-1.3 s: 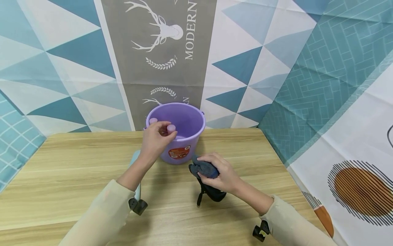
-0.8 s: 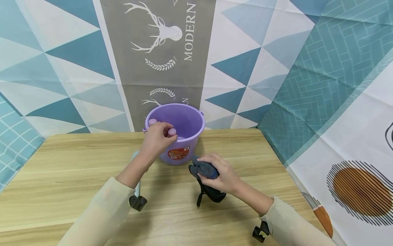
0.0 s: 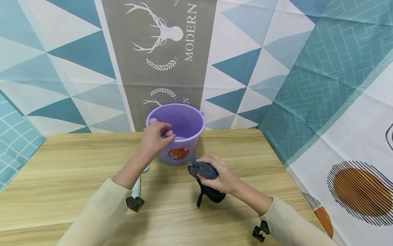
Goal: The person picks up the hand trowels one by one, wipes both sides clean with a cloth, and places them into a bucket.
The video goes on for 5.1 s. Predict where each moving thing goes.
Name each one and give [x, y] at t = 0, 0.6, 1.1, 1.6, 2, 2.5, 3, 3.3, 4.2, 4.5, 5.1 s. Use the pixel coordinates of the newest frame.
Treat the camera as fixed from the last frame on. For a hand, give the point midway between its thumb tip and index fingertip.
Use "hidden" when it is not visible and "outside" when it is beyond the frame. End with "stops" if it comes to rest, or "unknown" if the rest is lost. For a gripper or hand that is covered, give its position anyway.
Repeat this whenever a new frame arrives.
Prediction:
dark grey cloth: [208, 176] [207, 176] [205, 177] [205, 178] [204, 178] [203, 179] [204, 179] [204, 179] [203, 179] [203, 178] [195, 178]
left hand: [168, 132] [162, 133] [148, 142] [136, 162] [132, 172] [133, 183] [132, 187] [126, 185] [123, 183] [123, 185] [128, 194]

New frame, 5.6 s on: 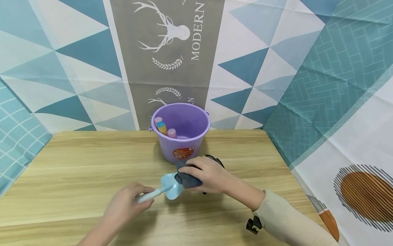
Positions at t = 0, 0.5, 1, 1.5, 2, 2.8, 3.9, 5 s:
light blue hand trowel: [162, 190] [172, 189] [174, 190] [171, 189] [174, 184] [176, 185] [172, 180] [172, 179]
dark grey cloth: [193, 178] [190, 181] [193, 182] [204, 180] [202, 176] [195, 180] [203, 182] [203, 180]
left hand: [149, 198] [160, 196] [161, 196] [156, 197] [159, 192] [164, 192] [158, 186] [158, 185]
right hand: [178, 183] [175, 186] [179, 187] [192, 183] [188, 178] [181, 186] [190, 188] [190, 181]

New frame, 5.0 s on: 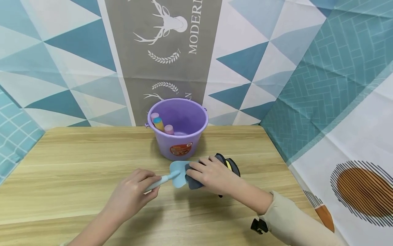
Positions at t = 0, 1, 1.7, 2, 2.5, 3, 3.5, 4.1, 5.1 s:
light blue hand trowel: [169, 177] [170, 178] [164, 178] [168, 181] [171, 182] [162, 177] [167, 168] [170, 167] [177, 170]
dark grey cloth: [201, 178] [196, 183] [209, 172] [199, 177] [199, 176] [210, 169] [205, 162] [190, 173] [203, 164]
left hand: [155, 183] [155, 186] [146, 187] [152, 189] [156, 189] [144, 187] [154, 179] [159, 177] [164, 181]
right hand: [187, 179] [180, 188] [193, 173] [185, 177] [185, 178] [195, 165] [195, 150] [182, 169] [201, 153]

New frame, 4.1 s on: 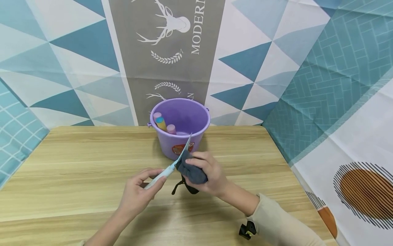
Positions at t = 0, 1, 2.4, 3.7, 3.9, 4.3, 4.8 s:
dark grey cloth: [192, 172] [205, 163] [199, 172] [207, 162] [205, 165] [210, 155] [205, 160]
right hand: [184, 168] [203, 153] [191, 162] [202, 150] [198, 153] [206, 146] [201, 153]

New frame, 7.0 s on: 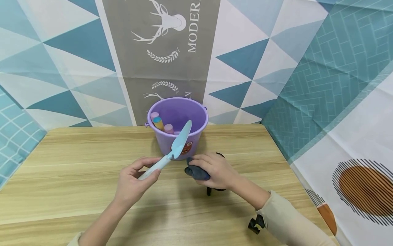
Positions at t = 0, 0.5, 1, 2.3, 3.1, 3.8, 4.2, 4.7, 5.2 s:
light blue hand trowel: [170, 155] [167, 153] [167, 151] [171, 127] [176, 126] [177, 128] stops
dark grey cloth: [202, 174] [207, 178] [209, 179] [212, 180] stops
left hand: [156, 167] [153, 165] [151, 164] [156, 131] [166, 122] [175, 123] [178, 124] [179, 125] [179, 128]
right hand: [188, 173] [192, 178] [193, 180] [195, 182] stops

